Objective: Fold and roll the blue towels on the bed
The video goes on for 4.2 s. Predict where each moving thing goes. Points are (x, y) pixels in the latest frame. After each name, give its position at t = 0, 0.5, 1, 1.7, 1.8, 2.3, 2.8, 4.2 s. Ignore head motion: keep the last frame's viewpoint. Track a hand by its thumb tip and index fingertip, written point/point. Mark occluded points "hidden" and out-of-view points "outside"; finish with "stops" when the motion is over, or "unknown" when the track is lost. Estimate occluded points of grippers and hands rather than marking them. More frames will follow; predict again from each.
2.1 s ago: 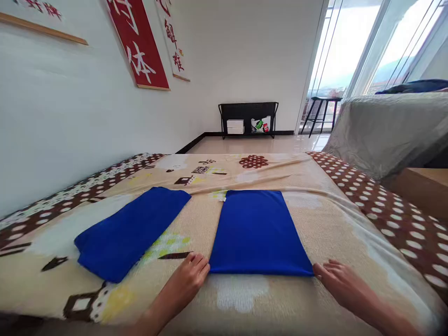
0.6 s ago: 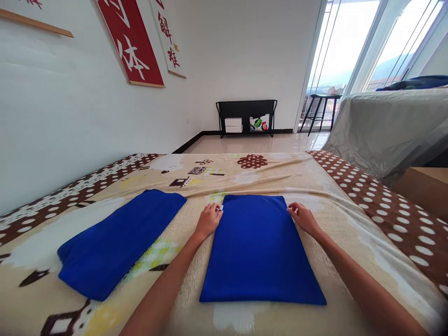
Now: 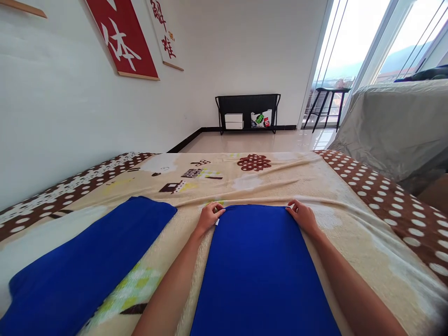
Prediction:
left hand: (225, 210)/(223, 206) (224, 206)/(222, 203) (225, 204)/(222, 201) (239, 219)/(234, 206) (235, 219)/(229, 206) (255, 216)/(251, 206) (234, 216)/(223, 206) (243, 247)/(242, 229)
right hand: (287, 208)/(290, 206) (287, 206)/(290, 204) (286, 204)/(289, 202) (268, 218)/(272, 205) (275, 219)/(281, 206) (252, 218)/(254, 208) (272, 216)/(280, 206) (272, 243)/(275, 226)

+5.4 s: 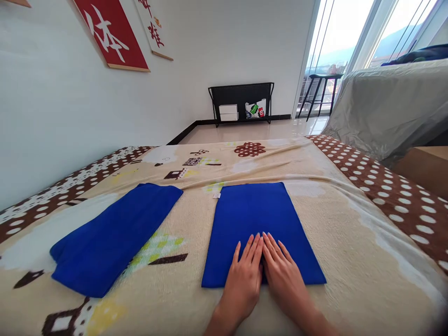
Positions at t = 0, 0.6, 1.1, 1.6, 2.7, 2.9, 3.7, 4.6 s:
left hand: (259, 267)/(268, 243) (202, 286)/(215, 276) (198, 282)/(209, 278) (203, 273)/(207, 267) (208, 269)/(209, 271) (210, 270)/(210, 270) (223, 291)/(229, 268) (199, 274)/(208, 270)
right hand: (266, 263)/(258, 240) (323, 289)/(311, 272) (323, 277)/(320, 270) (317, 265)/(319, 260) (314, 267)/(318, 253) (283, 287)/(275, 271) (270, 299)/(252, 270) (316, 268)/(312, 265)

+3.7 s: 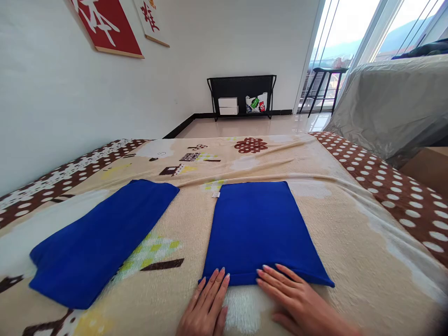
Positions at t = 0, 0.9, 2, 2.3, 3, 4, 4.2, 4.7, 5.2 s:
left hand: (223, 303)/(230, 277) (196, 284)/(207, 280) (246, 293)/(257, 284) (238, 298)/(247, 280) (233, 278)/(235, 253) (230, 252)/(230, 231) (210, 258)/(215, 239) (209, 289)/(222, 271) (202, 289)/(213, 286)
right hand: (275, 314)/(256, 282) (324, 278)/(319, 273) (294, 296)/(278, 285) (296, 295)/(285, 274) (291, 276)/(293, 248) (284, 249)/(284, 226) (309, 257)/(303, 236) (318, 284)/(307, 268) (322, 282)/(316, 277)

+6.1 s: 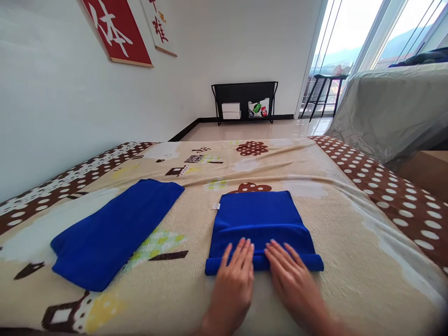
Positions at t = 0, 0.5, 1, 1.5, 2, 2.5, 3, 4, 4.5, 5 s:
left hand: (243, 268)/(250, 246) (246, 275)/(253, 254) (231, 248)/(230, 230) (248, 238)/(252, 221) (254, 233)/(258, 217) (212, 264)/(227, 249) (210, 265)/(226, 256) (224, 257)/(227, 237) (248, 258)/(254, 238) (249, 243)/(253, 226)
right hand: (280, 268)/(269, 249) (283, 270)/(275, 251) (283, 243)/(283, 226) (270, 237)/(265, 222) (263, 233)/(257, 218) (313, 268)/(302, 250) (311, 260)/(302, 253) (288, 265)/(288, 241) (274, 256)/(267, 240) (269, 240)/(263, 227)

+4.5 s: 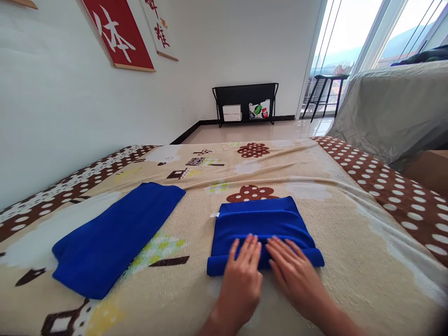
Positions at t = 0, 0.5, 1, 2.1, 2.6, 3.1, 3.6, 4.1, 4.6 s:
left hand: (250, 265)/(257, 243) (252, 249)/(256, 230) (236, 232)/(238, 217) (228, 212)/(229, 201) (227, 201)/(224, 198) (226, 200)/(223, 198) (246, 211)/(250, 198) (248, 209)/(254, 198) (234, 197)/(231, 199)
right hand: (278, 262)/(270, 245) (272, 245)/(266, 231) (282, 228)/(279, 213) (283, 209)/(282, 195) (282, 208)/(278, 197) (287, 195)/(290, 195) (263, 214)/(257, 199) (262, 211)/(256, 199) (278, 193)/(283, 195)

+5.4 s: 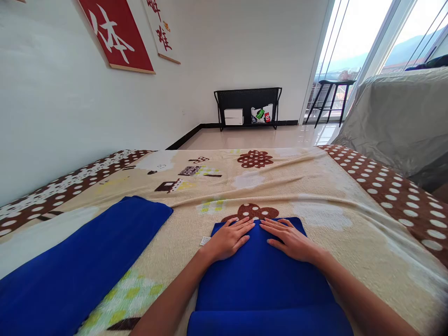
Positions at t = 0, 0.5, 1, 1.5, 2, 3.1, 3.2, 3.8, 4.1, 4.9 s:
folded blue towel with white tag: (263, 280) (263, 282) (263, 286) (262, 299) (263, 297) (262, 288) (264, 292) (263, 284) (265, 281) (261, 284)
left hand: (250, 238)/(260, 226) (213, 237)/(220, 223) outside/(230, 334) outside/(221, 332) outside/(250, 329) (225, 312)/(225, 281) (245, 309)/(249, 279) (248, 282)/(249, 256) (232, 265)/(223, 241) outside/(220, 311)
right hand: (269, 242)/(259, 227) (308, 238)/(300, 221) outside/(314, 328) (334, 331)/(322, 334) outside/(282, 324) (302, 302)/(297, 271) (281, 301)/(271, 274) (265, 279)/(256, 255) (283, 259)/(285, 233) (327, 321)/(309, 300)

